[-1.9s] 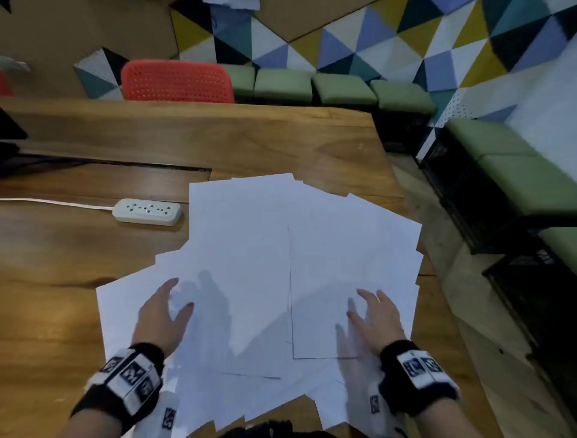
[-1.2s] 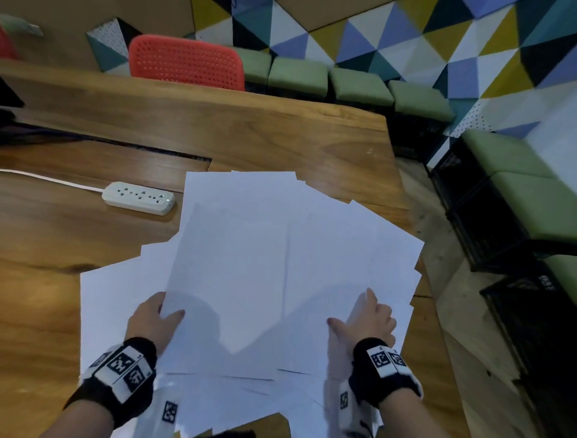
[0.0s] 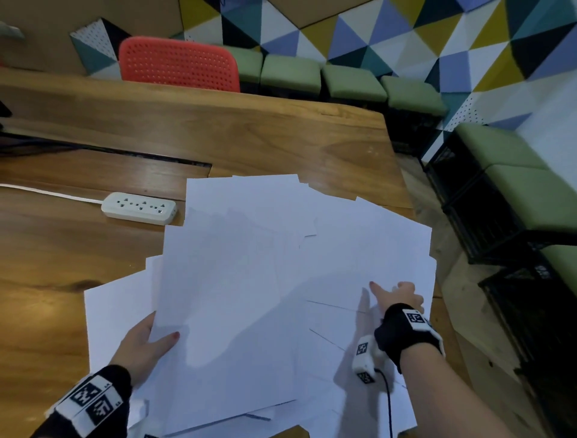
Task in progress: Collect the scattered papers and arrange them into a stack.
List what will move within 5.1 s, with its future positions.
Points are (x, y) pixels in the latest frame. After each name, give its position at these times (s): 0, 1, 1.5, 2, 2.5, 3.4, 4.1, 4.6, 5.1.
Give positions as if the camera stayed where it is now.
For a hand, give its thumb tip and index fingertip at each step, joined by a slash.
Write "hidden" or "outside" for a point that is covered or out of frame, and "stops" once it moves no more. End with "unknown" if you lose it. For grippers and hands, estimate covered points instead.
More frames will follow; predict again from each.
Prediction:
stack of white paper sheets: (230, 325) (268, 333) (266, 350) (276, 352) (272, 353) (277, 337) (275, 350) (293, 342) (297, 321)
few white paper sheets: (122, 312) (122, 312) (142, 344) (190, 321) (186, 316) (103, 282) hidden hidden hidden
few white paper sheets: hidden hidden hidden hidden hidden (216, 245) (216, 245) (237, 221) (212, 215)
left hand: (181, 333)/(180, 318) (221, 334)/(222, 314) (127, 340)/(67, 336) (175, 326)/(161, 308) (171, 328)/(169, 317) (43, 291)/(61, 266) (218, 347)/(217, 309) (183, 252)/(167, 239) (217, 266)/(214, 243)
right hand: (371, 285)/(399, 286) (309, 349)/(322, 361) (318, 350)/(320, 339) (318, 354)/(319, 342) (316, 346)/(321, 339) (314, 347)/(317, 339) (307, 346)/(313, 339) (320, 365)/(322, 353) (332, 357)/(336, 347)

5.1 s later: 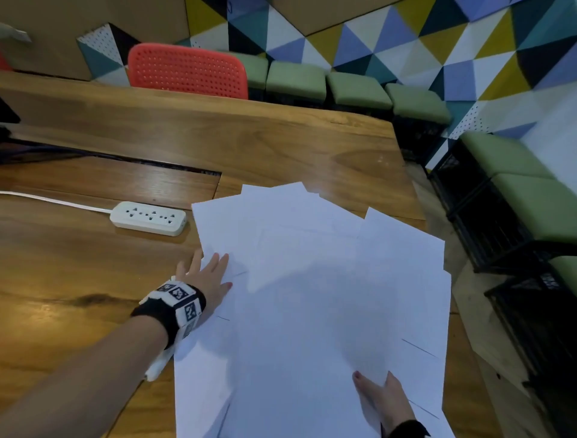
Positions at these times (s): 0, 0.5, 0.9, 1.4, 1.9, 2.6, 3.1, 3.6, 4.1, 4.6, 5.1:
stack of white paper sheets: (311, 339) (307, 351) (309, 345) (312, 353) (313, 350) (316, 352) (310, 350) (306, 382) (301, 352) stops
few white paper sheets: (234, 235) (202, 288) (222, 267) (218, 288) (227, 284) (257, 264) (237, 253) (293, 305) hidden hidden hidden
few white paper sheets: hidden hidden hidden hidden hidden hidden hidden hidden (198, 308) (207, 325) (207, 310)
left hand: (228, 280)/(225, 255) (207, 289)/(208, 272) (214, 268)/(193, 246) (194, 313)/(179, 290) (212, 304)/(204, 294) (227, 295)/(217, 284) (177, 269)/(185, 271) (216, 289)/(227, 290) (237, 346)/(235, 334) (202, 317)/(178, 302) (210, 321)/(209, 316)
right hand: (348, 377)/(352, 367) (341, 378)/(347, 362) (349, 377)/(352, 366) (346, 379)/(349, 365) (351, 377)/(353, 365) (349, 375)/(352, 363) (349, 373)/(351, 361) (336, 379)/(344, 364) (330, 379)/(344, 368) (342, 376)/(354, 371) (343, 378)/(352, 373)

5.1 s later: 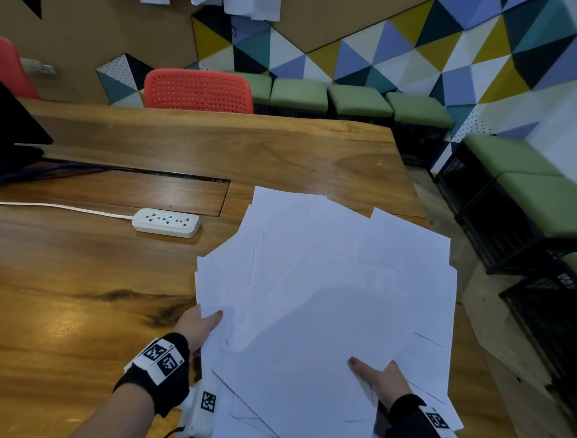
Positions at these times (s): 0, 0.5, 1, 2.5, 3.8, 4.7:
few white paper sheets: (221, 303) (218, 307) (221, 312) (211, 299) (193, 184) hidden
left hand: (223, 312)/(222, 309) (203, 277)/(204, 267) (217, 248)/(219, 258) (198, 344)/(210, 352) (137, 201)/(152, 195) (256, 317)/(252, 301)
right hand: (349, 363)/(358, 361) (341, 366)/(358, 360) (343, 362)/(353, 355) (347, 361)/(363, 362) (345, 358)/(369, 358) (352, 350)/(354, 345)

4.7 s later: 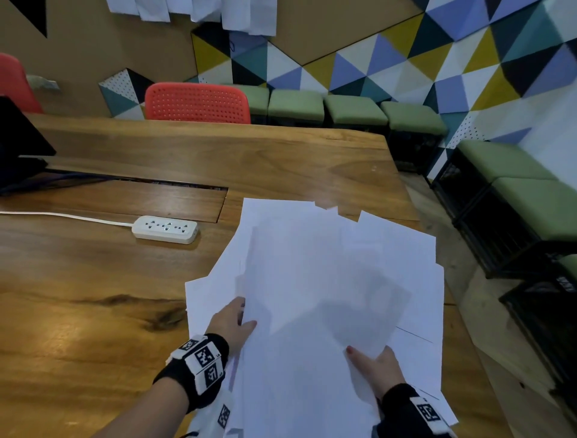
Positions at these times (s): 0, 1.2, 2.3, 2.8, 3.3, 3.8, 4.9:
stack of white paper sheets: (307, 334) (319, 333) (319, 333) (316, 331) (326, 342) (304, 316) (291, 284)
few white paper sheets: (209, 294) (224, 301) (228, 294) (196, 261) (248, 224) hidden hidden
left hand: (252, 319)/(248, 304) (210, 341)/(197, 329) (219, 330)/(215, 329) (157, 280)/(154, 283) (209, 264)/(216, 258) (249, 325)/(245, 317) (241, 300)/(244, 273)
right hand: (346, 351)/(349, 346) (353, 353)/(370, 350) (354, 353)/(375, 350) (355, 355)/(372, 356) (357, 359)/(364, 355) (342, 359)/(354, 352) (343, 345)/(341, 314)

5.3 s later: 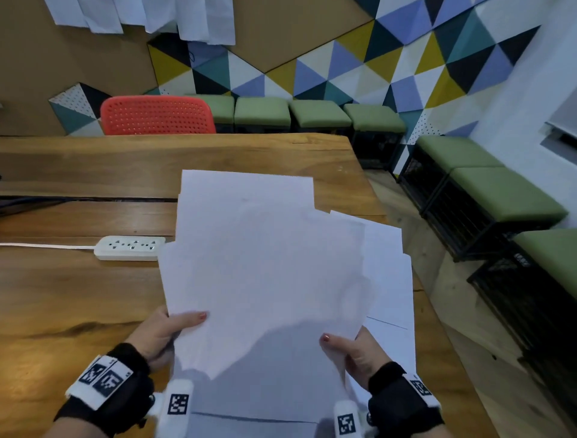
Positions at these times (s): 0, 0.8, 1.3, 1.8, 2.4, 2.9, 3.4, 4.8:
stack of white paper sheets: (261, 303) (235, 331) (217, 330) (224, 331) (226, 332) (233, 331) (228, 334) (251, 320)
few white paper sheets: (386, 266) (386, 266) (360, 261) (351, 263) (350, 251) (385, 205) (348, 157) hidden
left hand: (205, 336)/(221, 305) (199, 354)/(196, 338) (186, 352)/(185, 333) (190, 354)/(188, 339) (191, 357)/(187, 344) (192, 357)/(188, 344) (192, 355)/(185, 353) (196, 362)/(206, 343)
right hand: (323, 350)/(315, 327) (363, 310)/(369, 304) (355, 339)/(365, 316) (357, 317)/(370, 310) (365, 312)/(365, 308) (414, 261)/(418, 260) (390, 233)/(398, 227) (291, 322)/(309, 303)

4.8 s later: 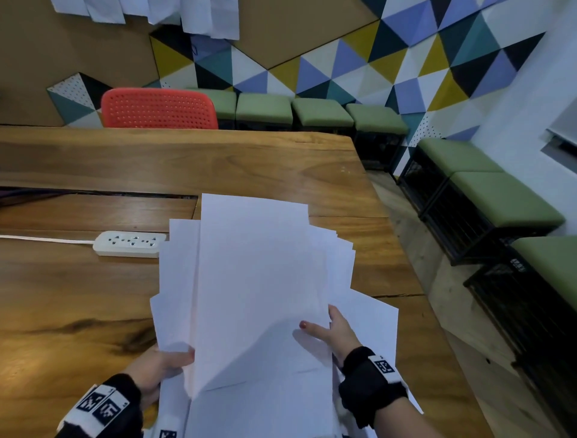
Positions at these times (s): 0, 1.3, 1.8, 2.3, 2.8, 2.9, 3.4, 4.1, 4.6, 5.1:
stack of white paper sheets: (252, 321) (229, 324) (232, 323) (240, 329) (245, 328) (247, 324) (239, 326) (266, 304) (272, 314) (263, 329)
few white paper sheets: (335, 266) (335, 266) (322, 264) (341, 271) (381, 270) (390, 268) (393, 159) hidden hidden hidden
left hand: (197, 363)/(206, 343) (186, 342)/(188, 326) (192, 345)/(192, 325) (195, 350)/(195, 333) (200, 352)/(198, 338) (199, 353)/(198, 339) (205, 355)/(199, 341) (211, 355)/(211, 323) (213, 321)/(223, 311) (227, 363)/(221, 339)
right hand: (294, 324)/(311, 305) (335, 318)/(347, 317) (311, 317)/(328, 318) (350, 320)/(347, 313) (409, 290)/(406, 282) (426, 271)/(423, 263) (386, 234)/(392, 218) (310, 337)/(312, 322) (323, 335)/(323, 306) (302, 342)/(309, 329)

